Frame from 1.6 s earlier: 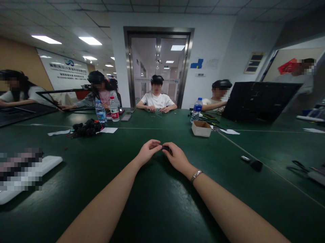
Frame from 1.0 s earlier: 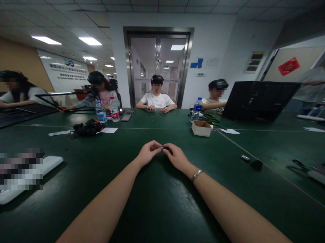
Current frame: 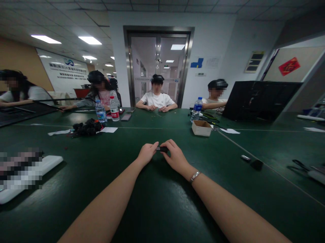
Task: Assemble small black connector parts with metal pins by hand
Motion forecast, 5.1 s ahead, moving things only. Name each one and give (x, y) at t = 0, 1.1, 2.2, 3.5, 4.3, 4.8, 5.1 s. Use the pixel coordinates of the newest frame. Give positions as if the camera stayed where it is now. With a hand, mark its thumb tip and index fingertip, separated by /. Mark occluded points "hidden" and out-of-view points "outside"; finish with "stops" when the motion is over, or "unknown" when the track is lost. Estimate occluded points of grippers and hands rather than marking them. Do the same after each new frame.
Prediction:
left hand: (159, 141)/(154, 153) (160, 143)/(160, 148) (160, 144)/(161, 151) (161, 148)/(161, 150) (162, 149)/(161, 148) (162, 145)/(161, 154) (162, 145)/(161, 153)

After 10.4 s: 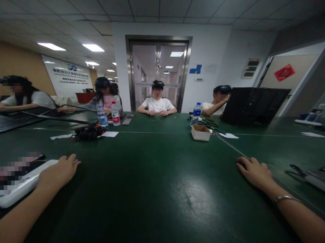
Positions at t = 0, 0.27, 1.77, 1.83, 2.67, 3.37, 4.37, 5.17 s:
black flared connector piece: (245, 165) (220, 159) (171, 152) (171, 153) (169, 154) (168, 153) (165, 152) (168, 152)
small dark metal-tipped plug: (76, 161) hidden (160, 154) (159, 154) (158, 153) (159, 153) (159, 152) (161, 150)
right hand: (238, 162)/(237, 161) (217, 158)/(216, 159) (169, 156)/(166, 151) (169, 156)/(166, 151) (167, 156)/(163, 152) (167, 156)/(163, 152) (166, 156)/(162, 151) (167, 154)/(164, 149)

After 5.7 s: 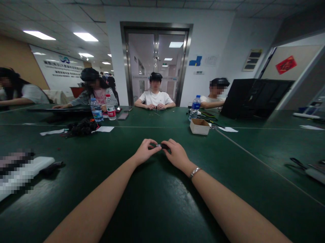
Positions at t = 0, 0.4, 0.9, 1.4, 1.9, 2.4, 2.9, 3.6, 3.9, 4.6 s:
left hand: (159, 148)/(157, 145) (158, 146)/(158, 149) (160, 150)/(158, 148) (159, 149)/(157, 147) (159, 149)/(157, 150) stops

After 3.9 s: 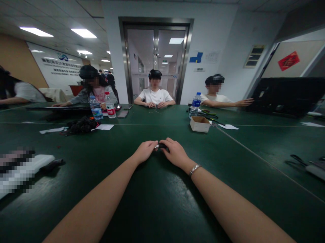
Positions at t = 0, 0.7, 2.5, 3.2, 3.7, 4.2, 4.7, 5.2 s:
black flared connector piece: (52, 165) (52, 165) (54, 165) (121, 147) (156, 145) (160, 147) stops
black flared connector piece: (162, 146) (162, 146) (252, 151) (249, 152) (246, 150) (247, 153) (248, 155) (248, 156)
left hand: (158, 143)/(157, 149) (157, 143)/(157, 149) (64, 164)/(62, 162) (127, 150)/(126, 149) (161, 149)/(159, 147) (165, 148)/(164, 147) (166, 149)/(164, 148) (162, 142)/(162, 148)
right hand: (163, 149)/(159, 144) (163, 149)/(159, 144) (246, 151)/(243, 151) (245, 147)/(244, 153) (242, 148)/(240, 152) (252, 148)/(248, 156) (242, 154)/(244, 154) (240, 154)/(244, 154)

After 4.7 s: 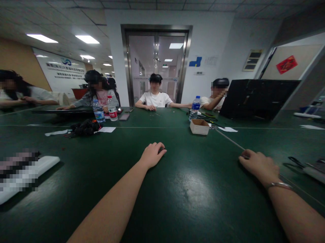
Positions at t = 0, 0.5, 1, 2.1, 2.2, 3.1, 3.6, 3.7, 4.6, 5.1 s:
black flared connector piece: (246, 157) (246, 158) (252, 162) stops
left hand: (166, 150)/(165, 150) (163, 144)/(163, 150) (158, 139)/(159, 143) (159, 142)/(160, 142) (159, 142)/(159, 140) (158, 143)/(157, 144) (159, 144)/(156, 146) (159, 142)/(155, 147) (156, 140)/(154, 152) (157, 141)/(154, 150)
right hand: (240, 155)/(243, 156) (238, 156)/(242, 156) (165, 153)/(164, 150) (163, 148)/(161, 144) (163, 147)/(162, 144) (162, 149)/(160, 144) (162, 149)/(160, 145) (162, 149)/(160, 145) (160, 150)/(157, 146) (160, 149)/(158, 146)

